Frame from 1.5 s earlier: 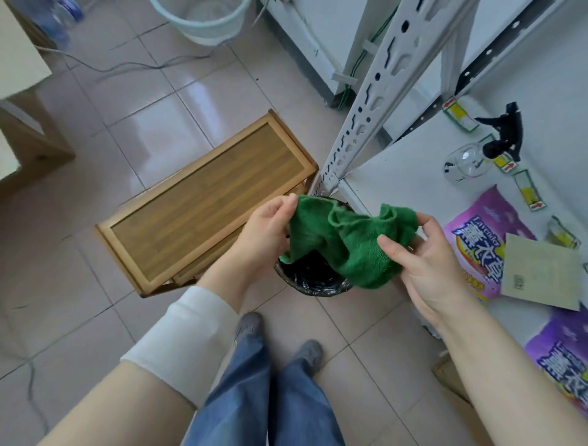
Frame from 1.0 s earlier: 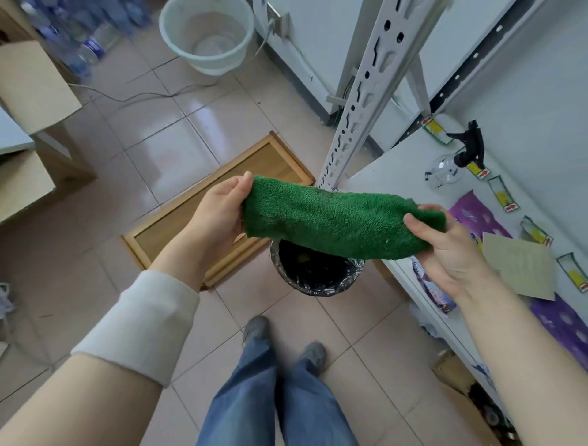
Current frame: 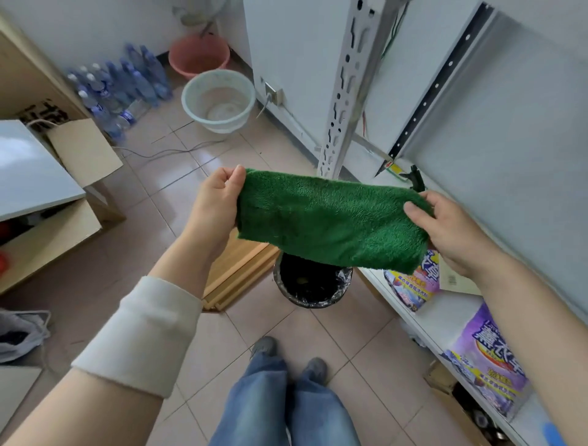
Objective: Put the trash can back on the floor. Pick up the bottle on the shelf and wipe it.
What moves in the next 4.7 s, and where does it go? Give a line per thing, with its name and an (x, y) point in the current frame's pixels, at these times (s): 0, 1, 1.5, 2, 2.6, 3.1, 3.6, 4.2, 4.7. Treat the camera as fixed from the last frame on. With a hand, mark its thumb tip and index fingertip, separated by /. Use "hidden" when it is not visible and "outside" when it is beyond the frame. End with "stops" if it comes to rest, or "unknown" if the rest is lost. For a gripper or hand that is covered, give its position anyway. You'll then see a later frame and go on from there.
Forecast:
green cloth: (333, 221) (521, 38) hidden outside outside outside outside outside outside
left hand: (241, 162)/(250, 179) outside unknown
right hand: (395, 192)/(394, 201) outside unknown

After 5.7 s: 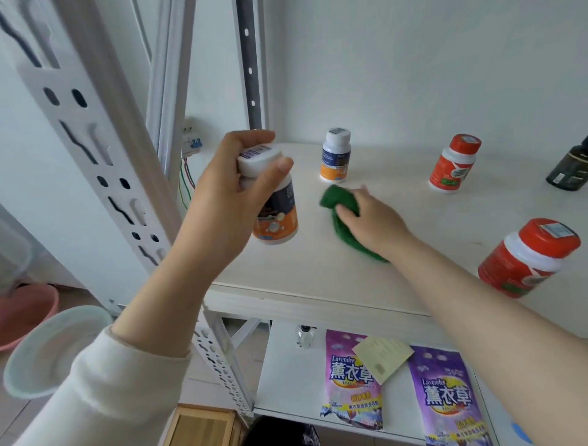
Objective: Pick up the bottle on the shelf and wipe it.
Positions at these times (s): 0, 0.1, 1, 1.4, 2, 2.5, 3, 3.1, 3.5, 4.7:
green cloth: (353, 223) (311, 226) (384, 246) (586, 180) (497, 233) (522, 235) (490, 251) (455, 232) (488, 349) (444, 314)
white bottle with navy and orange label: (269, 195) (265, 192) (336, 224) (342, 217) stops
red and white bottle with red cap: (526, 258) (526, 258) (526, 258) (526, 258) (475, 225) (467, 227) (440, 198) (433, 196) (449, 208) (435, 180)
left hand: (290, 156)/(281, 136) (286, 151)/(275, 133) (359, 205)/(353, 182) (411, 180)/(374, 134) (537, 209)/(504, 183) (541, 208)/(486, 183) (493, 172)/(462, 152) (484, 167)/(454, 146) (508, 181)/(469, 159) (485, 145)/(454, 124)
right hand: (334, 207)/(339, 193) (293, 217)/(296, 195) (393, 232)/(389, 211) outside (492, 214)/(479, 192) (512, 212)/(502, 200) (471, 223)/(457, 205) (441, 213)/(427, 191) (487, 348)/(461, 346) (432, 299)/(398, 294)

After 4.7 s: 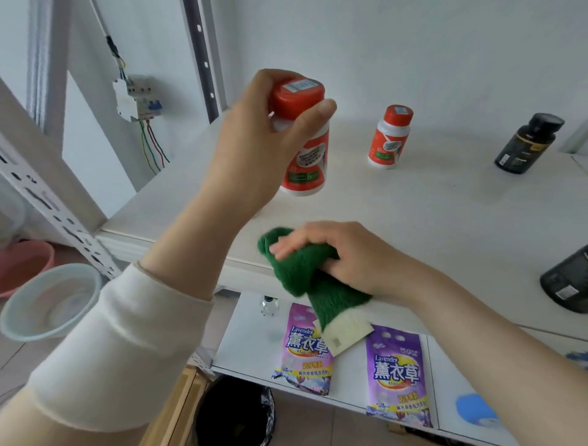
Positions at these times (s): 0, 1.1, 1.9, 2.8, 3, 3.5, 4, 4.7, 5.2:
green cloth: (312, 274) (428, 206) (411, 149) (412, 195) (425, 223) (420, 245) (393, 338) (511, 353) outside
red and white bottle with red cap: (300, 137) (383, 214) (386, 216) (386, 216) (386, 216) (387, 217) (362, 194) (442, 229) (542, 234)
left hand: (329, 98)/(306, 76) (412, 203)/(401, 175) (412, 105)/(394, 93) (399, 110)/(385, 95) (408, 113)/(386, 96) (417, 207)/(408, 174) (376, 170)/(369, 138) (449, 210)/(460, 183) outside
right hand: (316, 262)/(272, 252) (436, 196)/(428, 174) (412, 137)/(410, 126) (419, 187)/(392, 162) (431, 219)/(395, 191) (423, 228)/(396, 202) (410, 324)/(355, 302) (496, 329)/(497, 302) outside

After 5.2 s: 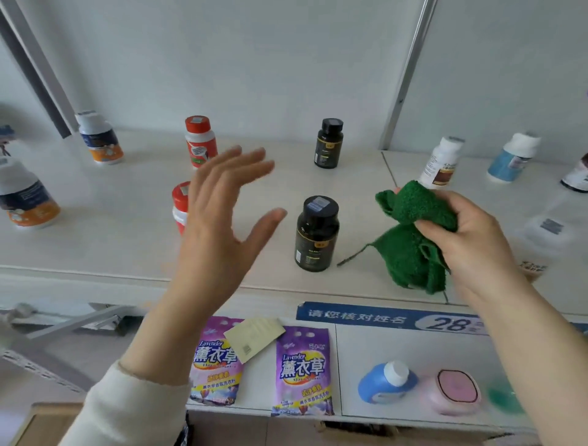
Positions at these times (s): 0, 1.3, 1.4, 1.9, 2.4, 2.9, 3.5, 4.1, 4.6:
green cloth: (415, 235) (287, 197) (278, 234) (410, 214) (341, 256) (285, 321) (319, 341) (493, 197) outside
black bottle with gold label: (317, 234) (236, 119) (241, 116) (317, 177) (296, 148) (268, 146) (290, 189) (355, 235) (366, 239)
left hand: (285, 204)/(268, 159) (235, 82)/(226, 61) (237, 77)/(229, 60) (327, 153)/(324, 128) (302, 115)/(296, 89) (273, 109)/(266, 83) (298, 160)/(291, 134) (370, 224)/(368, 192) (558, 185)/(534, 147)
right hand: (409, 216)/(407, 190) (283, 192)/(264, 172) (287, 230)/(250, 216) (408, 200)/(396, 175) (334, 243)/(309, 217) (287, 310)/(243, 308) (327, 329)/(275, 322) (495, 165)/(500, 150) outside

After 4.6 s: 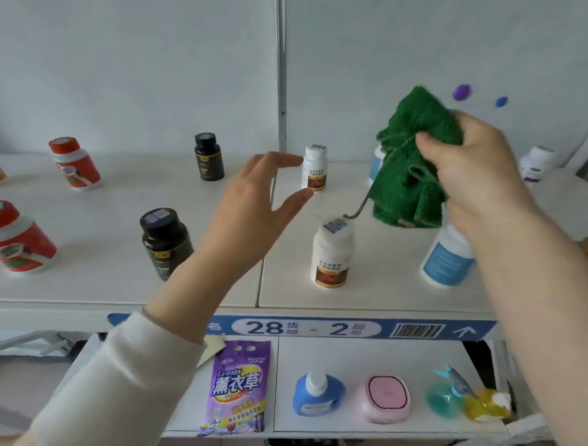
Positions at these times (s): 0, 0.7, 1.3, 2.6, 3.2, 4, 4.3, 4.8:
green cloth: (413, 161) (358, 204) (329, 192) (314, 314) (239, 242) (337, 255) (340, 346) (557, 271)
white bottle with brown label: (314, 168) (312, 164) (305, 157) stops
white bottle with brown label: (333, 252) (333, 252) (333, 252) (249, 179) (154, 159) (275, 215) (300, 235) (350, 250)
left hand: (312, 186)/(301, 152) (324, 153)/(322, 141) (317, 145)/(313, 134) (266, 146)/(261, 116) (148, 111)/(148, 91) (289, 189)/(289, 165) (315, 214)/(317, 188) (367, 239)/(367, 205)
right hand: (413, 129)/(410, 112) (369, 187)/(366, 173) (332, 185)/(306, 168) (317, 302)/(271, 302) (233, 232)/(207, 232) (341, 248)/(310, 229) (345, 331)/(297, 318) (536, 254)/(543, 222)

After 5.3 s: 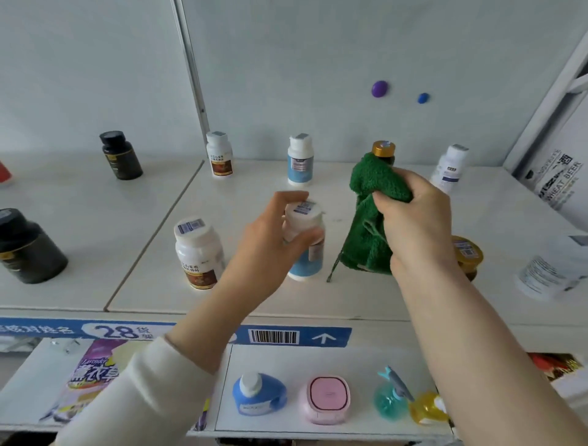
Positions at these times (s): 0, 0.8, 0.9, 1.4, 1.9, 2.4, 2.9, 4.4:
green cloth: (375, 216) (303, 252) (312, 225) (282, 303) (329, 233) (318, 353) (305, 317) (554, 246)
white bottle with light blue label: (304, 241) (234, 131) (232, 131) (224, 146) (251, 168) (293, 213) (287, 214) (430, 257)
white bottle with white printed label: (554, 269) (554, 269) (554, 269) (554, 269) (554, 269) (554, 269) (554, 269) (575, 242)
left hand: (321, 228)/(311, 191) (238, 104)/(230, 78) (238, 105)/(230, 79) (230, 118)/(223, 91) (265, 139)/(260, 106) (311, 192)/(304, 158) (303, 193)/(289, 157) outside/(577, 204)
right hand: (377, 187)/(372, 158) (297, 242)/(267, 228) (310, 212)/(289, 194) (290, 292)/(245, 286) (335, 225)/(314, 207) (331, 339)/(280, 318) (314, 305)/(275, 283) (568, 232)/(547, 210)

